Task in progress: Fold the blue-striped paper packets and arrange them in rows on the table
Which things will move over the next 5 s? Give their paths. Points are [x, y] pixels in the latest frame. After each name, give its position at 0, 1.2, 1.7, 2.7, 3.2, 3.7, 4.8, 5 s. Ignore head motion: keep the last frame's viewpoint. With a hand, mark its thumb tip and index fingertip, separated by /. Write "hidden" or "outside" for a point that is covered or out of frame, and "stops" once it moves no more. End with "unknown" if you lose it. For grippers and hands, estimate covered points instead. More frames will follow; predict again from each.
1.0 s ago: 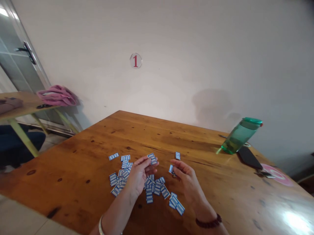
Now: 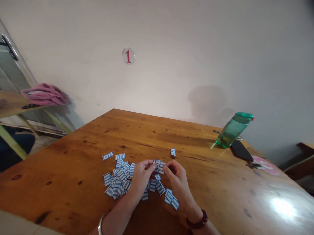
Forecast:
small stack of blue-striped paper packets: [157, 165] [160, 168] [160, 170] [146, 156] [134, 150] [138, 151] [156, 163] [158, 164]
blue-striped paper packet: hidden hidden hidden hidden hidden [145, 178] [163, 163] [161, 163]
left hand: [158, 165]/[160, 166] [163, 168]/[164, 168] [160, 167]/[162, 172] [148, 157]/[145, 157] [136, 152]/[133, 152] [140, 153]/[137, 153] [159, 164]/[160, 163] [161, 165]/[161, 164]
right hand: [163, 165]/[165, 170] [163, 165]/[164, 170] [163, 166]/[165, 171] [160, 178]/[157, 178] [152, 179]/[146, 173] [148, 181]/[143, 179] [164, 162]/[165, 166] [164, 163]/[165, 167]

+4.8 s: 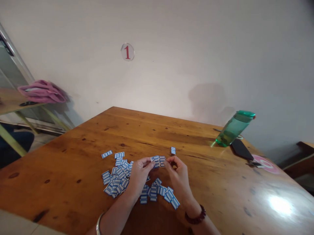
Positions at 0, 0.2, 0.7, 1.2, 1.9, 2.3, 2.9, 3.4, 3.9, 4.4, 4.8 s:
small stack of blue-striped paper packets: [156, 161] [158, 162] [158, 164] [159, 163] [139, 150] [131, 147] [113, 142] [115, 142] [152, 158] [157, 161] [158, 162]
left hand: [158, 162]/[159, 162] [160, 163]/[161, 162] [162, 165]/[162, 162] [163, 165]/[164, 163] [140, 152]/[137, 151] [133, 149]/[129, 149] [116, 147]/[114, 142] [119, 146]/[115, 143] [153, 158]/[152, 159] [158, 162]/[159, 162] [160, 164]/[160, 163]
right hand: [164, 161]/[164, 165] [163, 161]/[164, 166] [162, 162]/[163, 168] [163, 162]/[164, 168] [159, 169]/[150, 166] [150, 179]/[142, 176] [137, 179]/[129, 178] [134, 182]/[129, 183] [166, 158]/[166, 159] [164, 160]/[165, 164] [162, 162]/[163, 166]

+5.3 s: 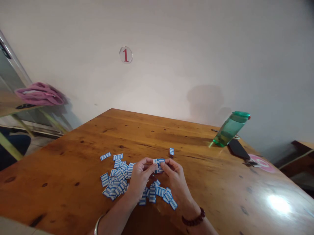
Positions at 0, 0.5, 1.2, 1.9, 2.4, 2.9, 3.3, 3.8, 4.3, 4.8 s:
left hand: [160, 164]/[156, 166] [158, 163]/[157, 165] [159, 165]/[159, 169] [158, 165]/[157, 168] [155, 164]/[156, 163] [150, 174]/[154, 161] [151, 178]/[156, 161] [156, 168]/[156, 170] stops
right hand: [161, 162]/[160, 166] [162, 162]/[161, 166] [159, 163]/[160, 167] [161, 163]/[160, 168] [161, 163]/[162, 167] [164, 168]/[161, 170] [163, 168]/[160, 170] [159, 170]/[158, 173] [161, 164]/[162, 168] [162, 164]/[163, 168]

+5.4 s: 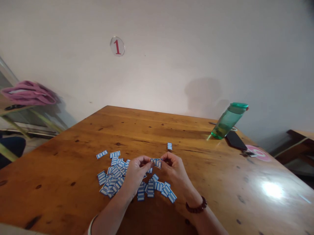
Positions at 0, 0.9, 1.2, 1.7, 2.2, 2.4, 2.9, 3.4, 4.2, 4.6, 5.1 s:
left hand: [155, 163]/[154, 164] [153, 162]/[152, 163] [152, 160]/[151, 161] [155, 162]/[154, 162] [150, 163]/[152, 155] [149, 166]/[152, 156] [149, 170]/[152, 158] [149, 169]/[152, 158] [156, 163]/[155, 164] [154, 163]/[154, 164] [151, 162]/[153, 159]
right hand: [158, 162]/[160, 164] [165, 154]/[163, 160] [161, 157]/[164, 162] [159, 159]/[162, 163] [161, 161]/[159, 163] [161, 162]/[159, 164] [160, 163]/[158, 164] [161, 163]/[158, 165] [155, 162]/[157, 165] [155, 163]/[155, 164] [159, 161]/[158, 164]

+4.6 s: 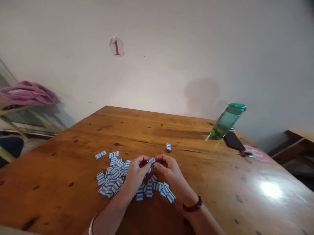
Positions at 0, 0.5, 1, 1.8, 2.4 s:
small stack of blue-striped paper packets: [152, 161] [155, 162] [156, 164] [159, 160] [154, 163]
left hand: [153, 163]/[153, 164] [150, 162]/[152, 160] [147, 169]/[152, 157] [150, 162]/[152, 157] [154, 164]/[152, 166]
right hand: [153, 163]/[154, 164] [157, 161]/[157, 165] [161, 163]/[159, 165] [160, 159]/[160, 163] [155, 160]/[155, 164]

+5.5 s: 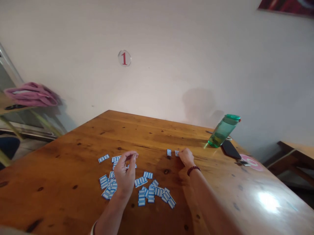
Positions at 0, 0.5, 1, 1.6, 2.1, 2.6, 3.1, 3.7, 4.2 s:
pile of blue-striped paper packets: [109, 183] [109, 183] [124, 181] [115, 171] [121, 175] [126, 184] stops
left hand: [135, 155]/[136, 153] [123, 163]/[127, 161] [129, 201]/[133, 180] [127, 185]/[116, 168] [125, 178]/[120, 162] [129, 169]/[127, 155] [104, 155]/[113, 155] [121, 174]/[128, 171] [124, 167]/[126, 172]

